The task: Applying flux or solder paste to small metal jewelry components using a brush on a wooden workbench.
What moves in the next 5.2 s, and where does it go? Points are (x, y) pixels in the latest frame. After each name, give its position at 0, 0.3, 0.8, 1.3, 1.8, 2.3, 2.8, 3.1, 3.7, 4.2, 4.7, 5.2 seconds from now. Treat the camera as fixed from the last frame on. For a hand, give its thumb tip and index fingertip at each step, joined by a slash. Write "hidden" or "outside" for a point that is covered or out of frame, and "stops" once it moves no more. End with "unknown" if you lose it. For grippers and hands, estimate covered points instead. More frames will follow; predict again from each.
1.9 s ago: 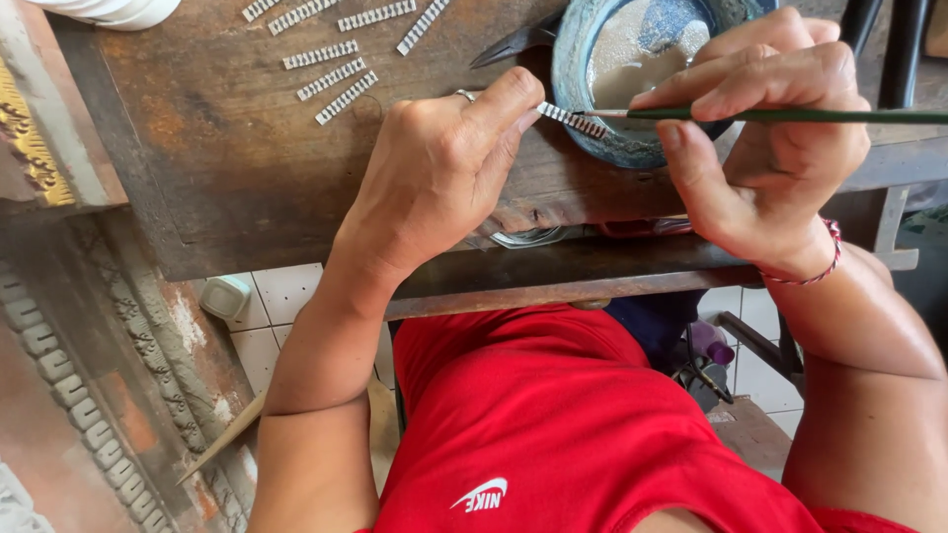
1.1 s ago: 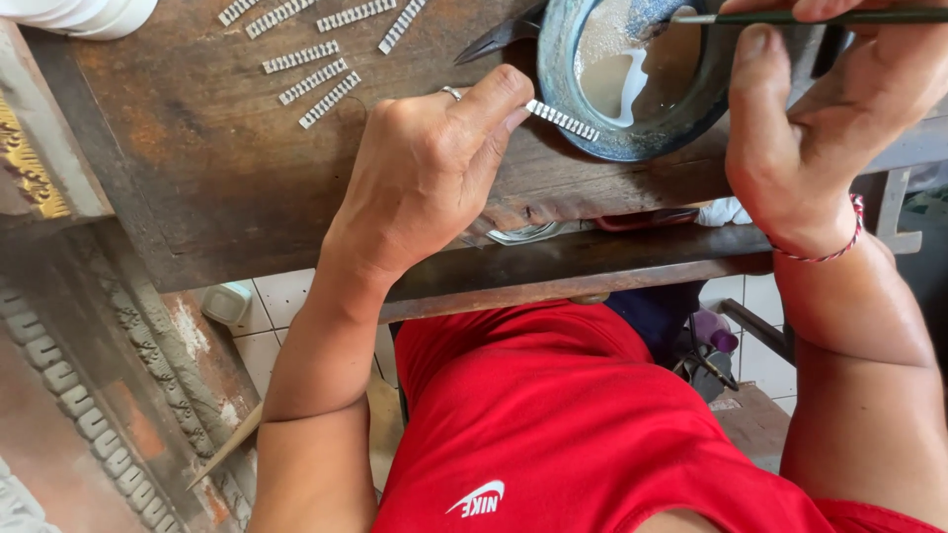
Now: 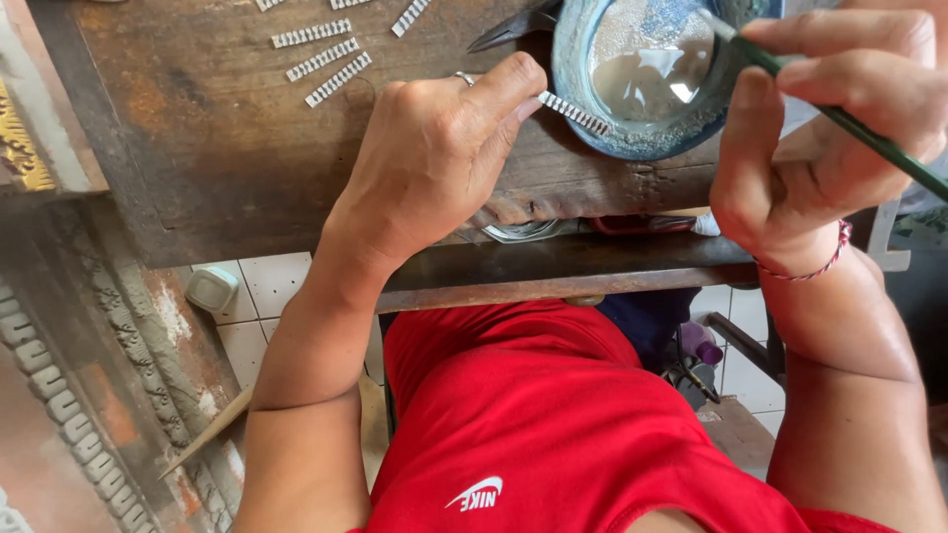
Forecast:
green-handled paintbrush: (837, 116) (801, 119) (778, 80) (765, 82) (762, 84) (762, 88) (762, 85) (760, 89) (757, 90) (771, 80) outside (794, 15)
small ridged silver strip: (573, 113) (574, 114) (573, 115) (575, 114) (576, 115) (575, 114) (576, 115) (577, 115) (578, 115) (576, 115) (573, 86) (578, 98)
left hand: (526, 96)/(526, 99) (525, 95)/(527, 93) (522, 95)/(523, 98) (522, 93)/(524, 98) (519, 92)/(520, 102) (522, 94)/(523, 101) (520, 95)/(525, 101) (526, 96)/(525, 100) (526, 97)/(525, 100) (524, 98)/(523, 101) (516, 93)/(521, 99) (517, 115)/(518, 121)
right hand: (775, 60)/(809, 78) (733, 108)/(799, 99) (696, 84)/(780, 70) (675, 89)/(767, 68) (671, 89)/(762, 68) (668, 91)/(752, 74) (682, 88)/(769, 74) (673, 88)/(755, 76) (665, 92)/(746, 78) (695, 77)/(777, 72) (803, 1)/outside (783, 11)/(852, 22)

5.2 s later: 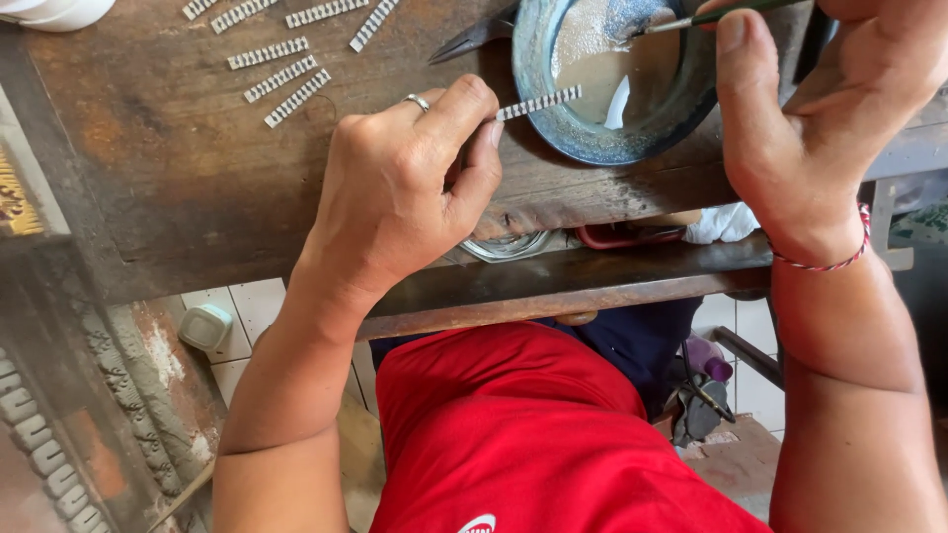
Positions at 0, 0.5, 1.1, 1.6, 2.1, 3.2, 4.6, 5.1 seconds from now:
green-handled paintbrush: (755, 4) outside (748, 179) (738, 187) (731, 186) (726, 190) (732, 188) (724, 189)
small ridged silver strip: (539, 104) (528, 90) (526, 86) stops
right hand: (744, 2)/(816, 7) (746, 2)/outside (631, 127)/(665, 140) (617, 124)/(639, 143) (611, 124)/(634, 141) (607, 121)/(623, 142) (622, 122)/(636, 141) (611, 117)/(622, 142)

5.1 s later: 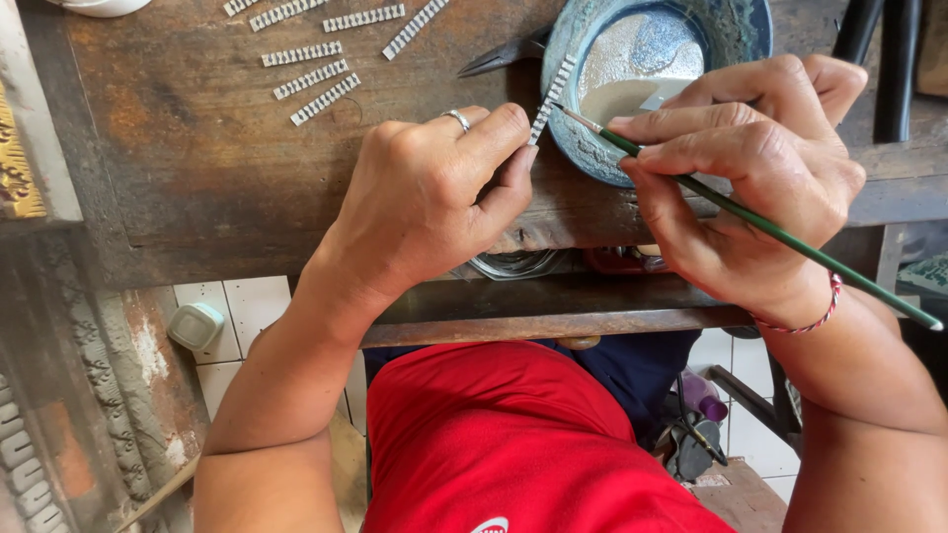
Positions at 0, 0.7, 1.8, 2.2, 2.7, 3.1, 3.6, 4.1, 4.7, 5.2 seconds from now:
green-handled paintbrush: (748, 215) (748, 216) (750, 218) (789, 140) (799, 66) (814, 57) (835, 44) (818, 42) (789, 142) (747, 192)
right hand: (638, 137)/(647, 162) (637, 137)/(646, 160) (643, 144)/(648, 163) (719, 117)/(782, 88) (791, 65)/(758, 61) unknown

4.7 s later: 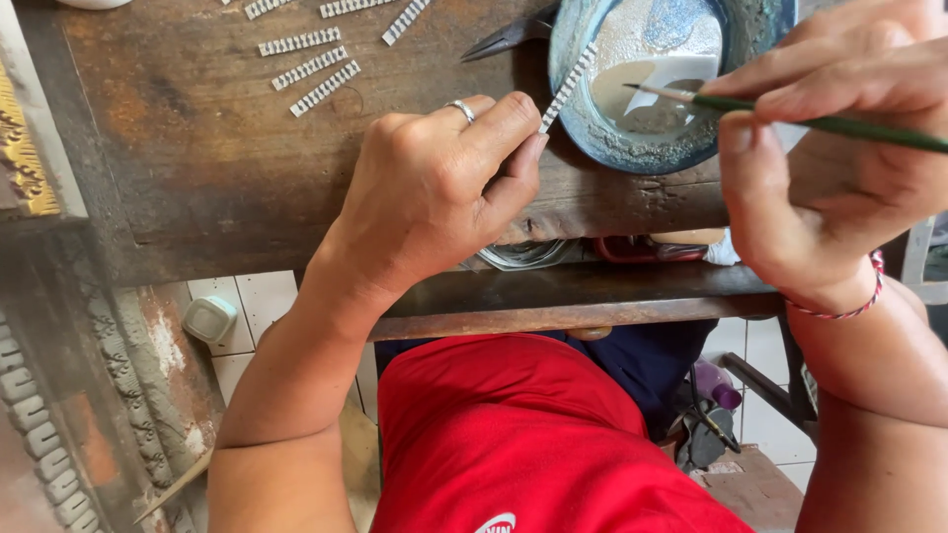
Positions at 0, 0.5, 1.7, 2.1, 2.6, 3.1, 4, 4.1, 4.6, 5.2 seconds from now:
green-handled paintbrush: (815, 120) (767, 175) (761, 179) (762, 182) (756, 186) (756, 183) (755, 184) (755, 184) (756, 186) (771, 138)
right hand: (750, 99)/(770, 106) (659, 121)/(695, 142) (656, 124)/(681, 143) (656, 126)/(682, 145) (649, 133)/(675, 152) (651, 130)/(677, 147) (650, 132)/(675, 148) (650, 134)/(673, 150) (655, 136)/(680, 151) (691, 118)/(725, 123)

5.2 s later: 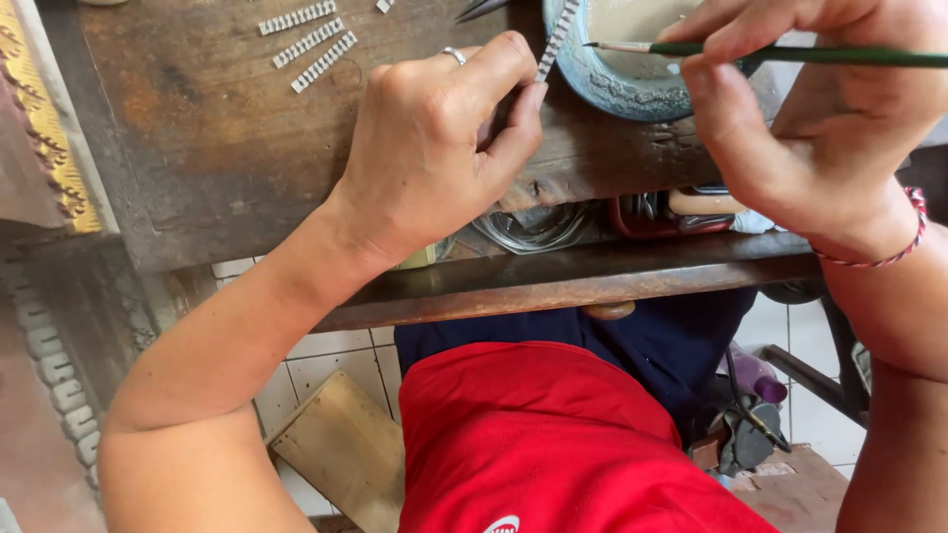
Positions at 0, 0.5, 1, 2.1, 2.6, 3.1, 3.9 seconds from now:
green-handled paintbrush: (792, 53) (795, 58) (797, 87) (774, 87) outside outside (776, 96)
right hand: (702, 45)/(740, 44) (701, 53)/(726, 45) (681, 57)/(696, 79) (667, 57)/(689, 74) outside outside (663, 57)/(683, 81)

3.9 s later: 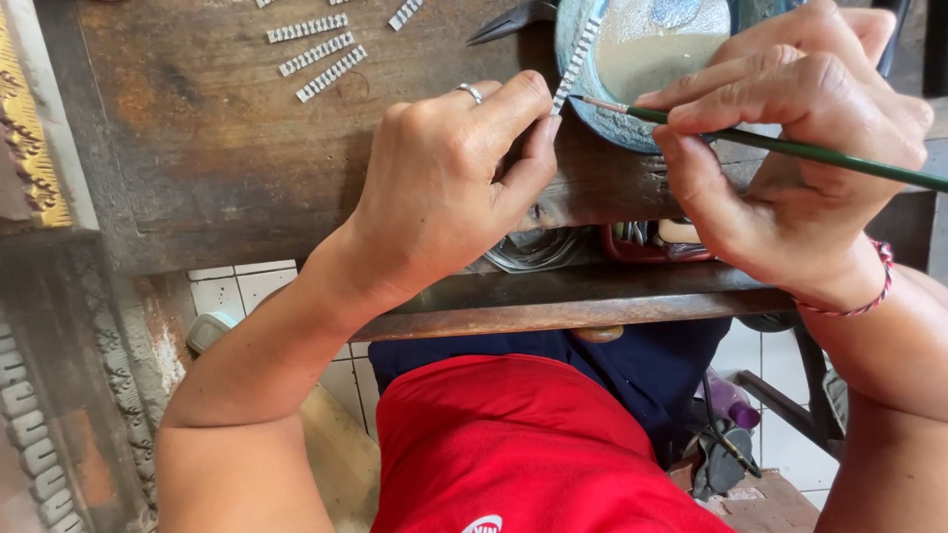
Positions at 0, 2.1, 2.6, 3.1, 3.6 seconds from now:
green-handled paintbrush: (778, 145) (757, 14) (802, 110) (715, 152) (721, 152)
small ridged silver strip: (575, 67) (591, 106) stops
left hand: (536, 115)/(530, 127) (531, 126)/(526, 134) (529, 124)/(523, 136) (527, 123)/(519, 130) (546, 138)/(533, 117)
right hand: (671, 100)/(690, 124) (801, 23)/(828, 17) (705, 62)/(697, 86) (618, 95)/(641, 120) (644, 82)/(655, 123)

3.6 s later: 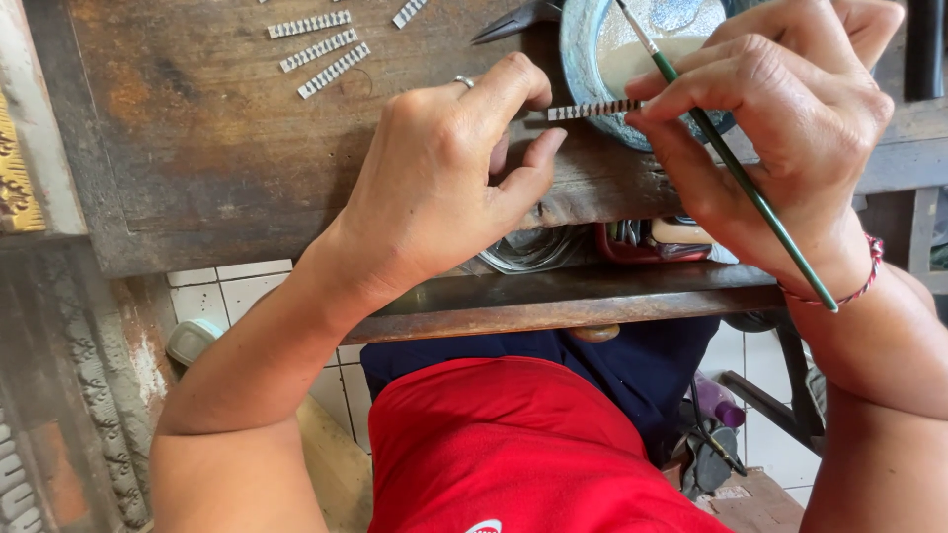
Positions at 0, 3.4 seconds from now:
green-handled paintbrush: (721, 148) (733, 41)
left hand: (549, 135)/(538, 113) (548, 99)/(550, 107)
right hand: (646, 80)/(657, 120) (821, 14)/(850, 94)

